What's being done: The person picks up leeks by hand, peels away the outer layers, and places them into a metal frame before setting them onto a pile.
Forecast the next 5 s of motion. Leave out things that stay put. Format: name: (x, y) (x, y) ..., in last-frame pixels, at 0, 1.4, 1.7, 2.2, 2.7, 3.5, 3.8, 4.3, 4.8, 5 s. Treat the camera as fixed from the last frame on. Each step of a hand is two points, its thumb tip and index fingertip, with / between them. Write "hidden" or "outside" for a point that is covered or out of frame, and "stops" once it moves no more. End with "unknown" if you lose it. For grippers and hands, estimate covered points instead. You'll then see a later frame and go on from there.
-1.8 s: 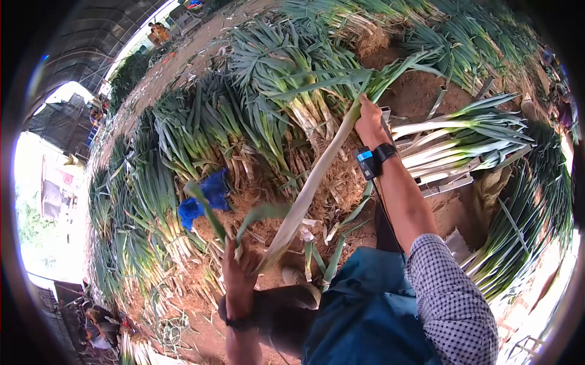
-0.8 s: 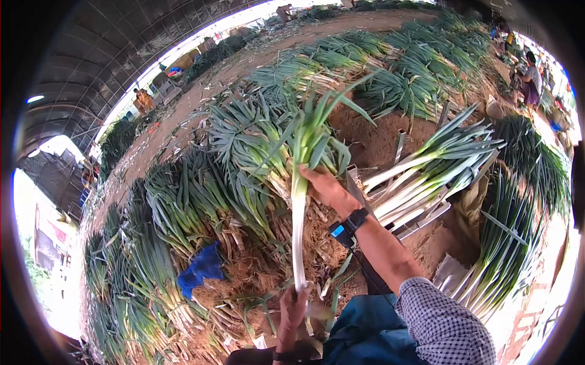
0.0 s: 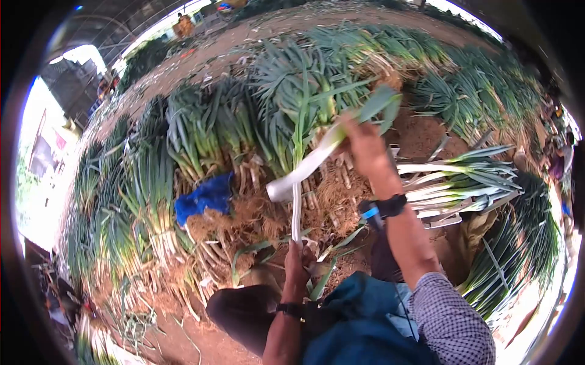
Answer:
leek with long white stalk: (297, 172) (325, 171) (326, 171) (338, 171) (353, 162) (359, 153) (382, 140) (357, 124) (352, 168) (350, 177)
left hand: (292, 241)/(306, 244) (314, 249)/(309, 250) (319, 245)/(316, 242) (319, 240)/(327, 241) (322, 236)/(332, 240) (319, 241)/(317, 240) (285, 255)/(273, 239) (318, 227)/(314, 205) (264, 206)/(287, 179) (244, 206)/(259, 179)
right hand: (347, 116)/(340, 126) (328, 157)/(331, 159) (337, 151)/(339, 152) (342, 145)/(344, 149) (362, 137)/(354, 137) (383, 123)/(383, 133) (401, 117)/(401, 123) (363, 140)/(366, 133) (369, 177)/(363, 170) (383, 186)/(382, 178)

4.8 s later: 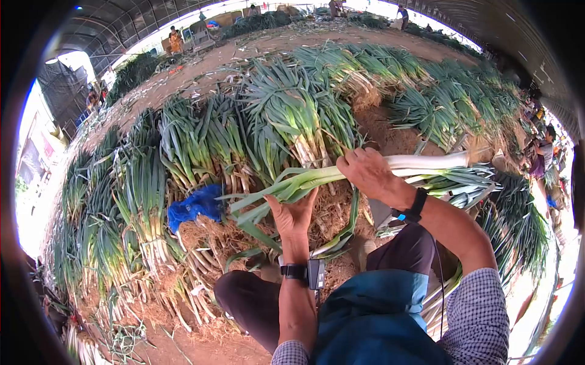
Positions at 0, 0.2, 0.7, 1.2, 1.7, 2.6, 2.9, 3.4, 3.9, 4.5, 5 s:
leek with long white stalk: (336, 172) (336, 180) (327, 183) (424, 217) (454, 316) hidden hidden hidden hidden hidden hidden
bunch of leek leaves and peelings: (334, 245) (334, 245) (334, 245) (334, 245) (334, 245) (334, 245) (334, 245) (310, 267) (307, 265) (307, 262) (310, 269)
left hand: (264, 196)/(282, 176) (246, 196)/(257, 175) (226, 196)/(237, 180) (471, 153)/(468, 145) (336, 201)/(328, 195) (280, 253)/(268, 244) (293, 254)/(282, 247) (293, 264)/(291, 261) (260, 276)/(256, 264) (262, 258)/(261, 258) (314, 283)/(313, 283)
right hand: (354, 169)/(348, 163) (365, 179)/(364, 171) (421, 189)/(422, 192) (442, 285)/(444, 285) (437, 331)/(439, 336) (353, 227)/(366, 225) (349, 224)/(350, 224) (335, 259)/(339, 259) (334, 254)/(348, 249) (330, 253)/(340, 253) (320, 255)/(320, 254)

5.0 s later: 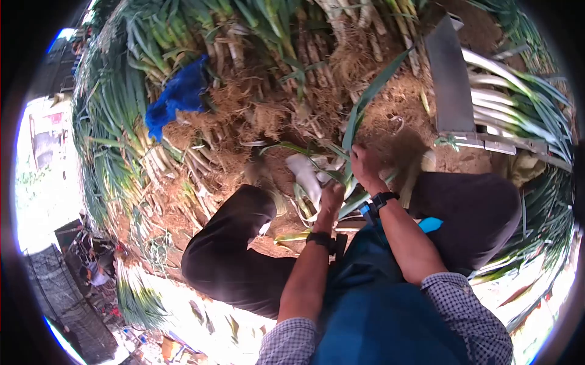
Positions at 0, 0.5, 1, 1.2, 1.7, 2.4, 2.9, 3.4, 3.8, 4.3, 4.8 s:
bunch of leek leaves and peelings: (331, 178) (309, 186) (309, 186) (321, 173) hidden hidden hidden hidden hidden hidden hidden
pale leek skin scraps: hidden hidden hidden hidden (289, 200) (290, 179) (354, 171) (370, 171) (281, 171) (286, 195) hidden
left hand: (339, 184)/(338, 183) (306, 217)/(317, 218) (309, 191)/(321, 192) (326, 178)/(324, 184) (115, 274)/(108, 265) (273, 242)/(258, 235) (230, 211)/(230, 210) (234, 218)/(229, 213) (273, 258)/(270, 253) (283, 265)/(282, 261) (281, 249)/(280, 246)
right hand: (350, 153)/(350, 151) (297, 149)/(292, 139) (323, 216)/(322, 202) (333, 197)/(331, 187) (314, 23)/(323, 20) (325, 155)/(327, 150) (378, 157)/(380, 150) (385, 172)/(388, 171) (313, 165)/(313, 161) (315, 186)/(312, 184) (310, 237)/(311, 233)

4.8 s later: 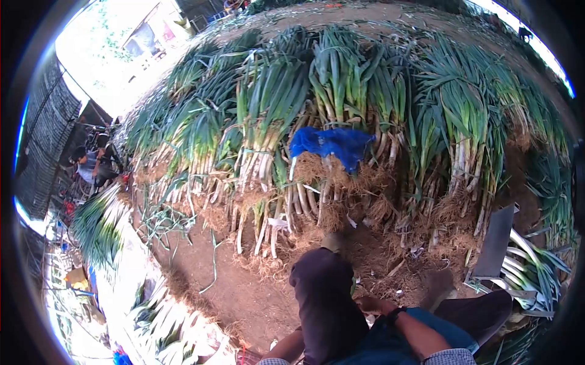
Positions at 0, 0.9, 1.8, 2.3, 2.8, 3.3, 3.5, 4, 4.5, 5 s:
left hand: (308, 310)/(305, 307) (230, 280)/(248, 280) (379, 227)/(420, 181) (529, 290)/(528, 241) (516, 253)/(511, 247) (504, 234)/(503, 238) (507, 261)/(511, 251) (525, 283)/(532, 263) (485, 219)/(482, 207) (462, 235)/(461, 226)
right hand: (354, 312)/(352, 310) (523, 178)/(524, 166) (449, 321)/(492, 272) (541, 280)/(520, 264) (557, 248)/(537, 247) (520, 237)/(514, 234) (520, 240)/(521, 229) (499, 258)/(500, 247) unknown

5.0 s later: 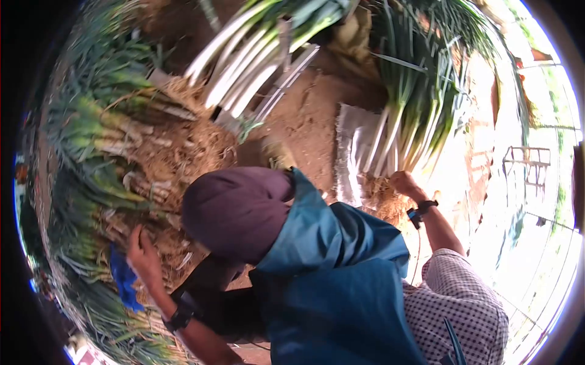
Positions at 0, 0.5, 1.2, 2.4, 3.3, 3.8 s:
left hand: (141, 233)/(137, 225) (102, 311)/(99, 304) (201, 322)/(197, 316) (250, 297)/(244, 292) (222, 317)/(218, 310) (254, 255)/(255, 251)
right hand: (392, 180)/(392, 182) (362, 193)/(358, 198) (356, 185)/(352, 166) (374, 58)/(370, 35) (376, 176)/(369, 164) (338, 190)/(338, 183)

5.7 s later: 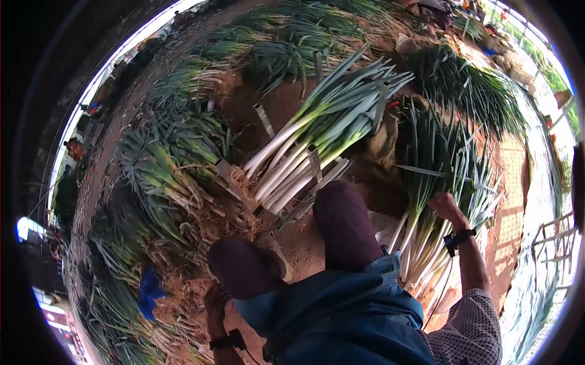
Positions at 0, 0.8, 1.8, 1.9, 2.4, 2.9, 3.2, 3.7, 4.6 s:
left hand: (217, 288)/(219, 284) (307, 207)/(308, 193) (320, 234)/(317, 234) (316, 241)/(314, 240) (317, 251)/(316, 246) (317, 253)/(313, 247) (304, 255)/(299, 248) (284, 250)/(282, 245) (287, 266)/(289, 252)
right hand: (430, 202)/(434, 205) (391, 198)/(389, 199) (383, 251)/(383, 249) (384, 249)/(385, 249) (396, 259)/(396, 259) (379, 251)/(377, 250) (381, 254)/(379, 252) (378, 264)/(376, 261) (391, 270)/(391, 272)

